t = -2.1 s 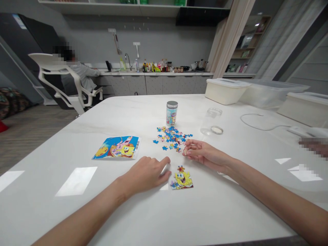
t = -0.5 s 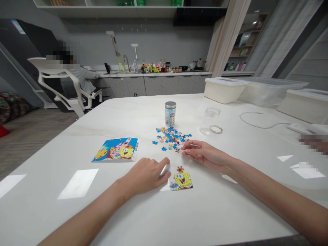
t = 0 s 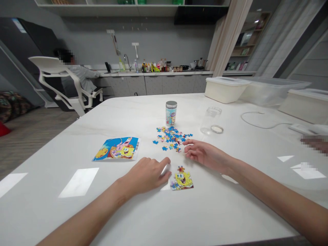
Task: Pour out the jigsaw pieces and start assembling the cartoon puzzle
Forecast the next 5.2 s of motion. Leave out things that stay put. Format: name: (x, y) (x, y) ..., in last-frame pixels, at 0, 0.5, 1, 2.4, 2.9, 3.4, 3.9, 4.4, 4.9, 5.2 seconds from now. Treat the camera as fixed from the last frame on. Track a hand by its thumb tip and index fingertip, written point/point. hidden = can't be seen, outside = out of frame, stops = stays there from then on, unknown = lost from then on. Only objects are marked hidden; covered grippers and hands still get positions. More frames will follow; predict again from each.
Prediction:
yellow and blue jigsaw piece: (185, 152) hidden hidden (190, 152) (184, 161) (175, 161) (163, 154) (161, 155) (163, 157) (164, 154)
left hand: (168, 171)/(165, 168) (168, 171)/(165, 168) (168, 171)/(165, 168) (168, 171)/(165, 167) (170, 171)/(169, 164) (173, 163)/(172, 165) (165, 157)/(162, 158) (161, 158)/(160, 153) (161, 161)/(160, 160) (160, 160)/(163, 155)
right hand: (187, 148)/(185, 143) (187, 154)/(186, 145) (187, 144)/(186, 146) (186, 148)/(186, 146) (183, 158)/(184, 152) (178, 161)/(180, 158) (192, 147)/(186, 142) (190, 149)/(184, 149) stops

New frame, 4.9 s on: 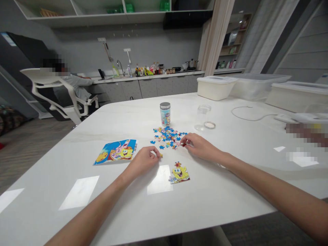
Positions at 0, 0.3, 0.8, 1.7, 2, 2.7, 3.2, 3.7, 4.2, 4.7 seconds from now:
yellow and blue jigsaw piece: (160, 156) (162, 154) (161, 157) (160, 155) (160, 155) (155, 152) stops
dark red jigsaw piece: (183, 144) (184, 145) (185, 145) (187, 152) (187, 154) (190, 143) (194, 140) hidden hidden hidden
left hand: (159, 159)/(159, 159) (159, 159)/(161, 155) (161, 159)/(160, 156) (160, 157)/(159, 154) (159, 157)/(159, 154) (154, 154)/(154, 154) (153, 152)/(153, 151) (155, 150)/(152, 148) (150, 140)/(147, 138) (157, 137)/(160, 138)
right hand: (187, 146)/(182, 146) (188, 147)/(182, 146) (190, 147)/(181, 147) (187, 155)/(184, 151) (188, 155)/(187, 154) (192, 143)/(191, 144) (200, 140)/(193, 143) (185, 147)/(177, 142) (181, 145)/(177, 142) (182, 143)/(179, 140)

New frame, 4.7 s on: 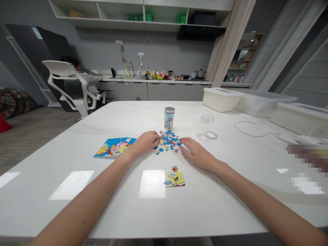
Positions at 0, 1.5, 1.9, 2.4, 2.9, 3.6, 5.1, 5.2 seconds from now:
mostly blue jigsaw piece: hidden hidden hidden (171, 137) (174, 136) (172, 139) (178, 165) (178, 166)
left hand: (158, 139)/(160, 140) (151, 137)/(150, 142) (151, 140)/(153, 141) (152, 140)/(153, 142) (151, 140)/(154, 142) (152, 141)/(155, 145) (169, 182)/(174, 175) (169, 182)/(174, 176)
right hand: (182, 148)/(178, 145) (180, 144)/(172, 141) (170, 144)/(166, 141) (170, 139)/(167, 139) (172, 140)/(169, 140) (173, 142)/(172, 143) (180, 166)/(178, 167) (180, 166)/(178, 167)

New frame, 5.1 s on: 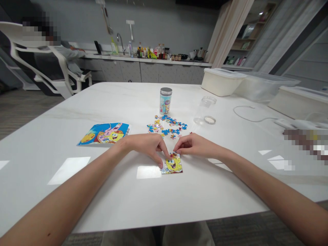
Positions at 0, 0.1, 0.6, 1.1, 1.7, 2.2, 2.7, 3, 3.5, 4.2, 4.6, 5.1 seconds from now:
left hand: (165, 169)/(170, 162) (165, 170)/(170, 162) (165, 170)/(169, 162) (161, 163)/(165, 154) (168, 165)/(164, 157) (171, 160)/(163, 156) (172, 160)/(163, 156) (173, 159)/(162, 156) (172, 159)/(163, 156) (173, 158)/(162, 155) (172, 157)/(162, 155) (170, 151)/(165, 153)
right hand: (177, 153)/(175, 154) (177, 153)/(175, 154) (179, 153)/(176, 154) (183, 137)/(180, 138) (183, 139)/(181, 139) (181, 138)/(183, 137) (184, 134)/(184, 136) (191, 144)/(198, 140) (179, 139)/(177, 135) (182, 136)/(178, 135) (180, 137)/(178, 134) (179, 137)/(175, 136)

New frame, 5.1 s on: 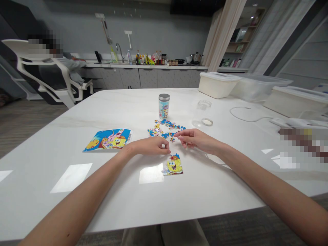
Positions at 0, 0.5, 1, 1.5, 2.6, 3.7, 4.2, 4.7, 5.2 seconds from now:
pink jigsaw piece: (178, 137) (178, 139) (179, 138) (181, 137) (181, 143) (183, 135) (179, 139) (178, 135) (181, 134)
left hand: (170, 153)/(165, 155) (170, 153)/(165, 155) (170, 153)/(165, 155) (171, 153)/(165, 155) (171, 153)/(165, 155) (170, 148)/(164, 156) (166, 153)/(157, 150) stops
right hand: (178, 140)/(175, 139) (178, 141)/(174, 140) (179, 141)/(177, 138) (181, 140)/(181, 138) (179, 148)/(181, 143) (180, 133)/(184, 141) (179, 139)/(176, 137) (180, 136)/(179, 139) (180, 136)/(181, 138)

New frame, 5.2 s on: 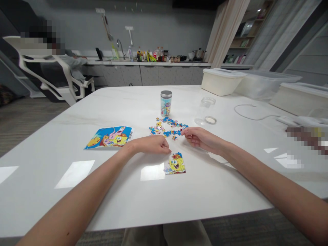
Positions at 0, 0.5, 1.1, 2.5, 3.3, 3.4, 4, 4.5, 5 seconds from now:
pink jigsaw piece: (183, 133) (181, 140) (183, 139) (177, 141) (179, 143) (179, 145) (180, 142) stops
right hand: (183, 135)/(184, 136) (181, 138)/(177, 136) (181, 140)/(181, 138) (177, 143)/(170, 140) (180, 141)/(177, 143) (179, 143)/(177, 143) (180, 136)/(186, 141) (192, 134)/(185, 134) (194, 139)/(186, 136)

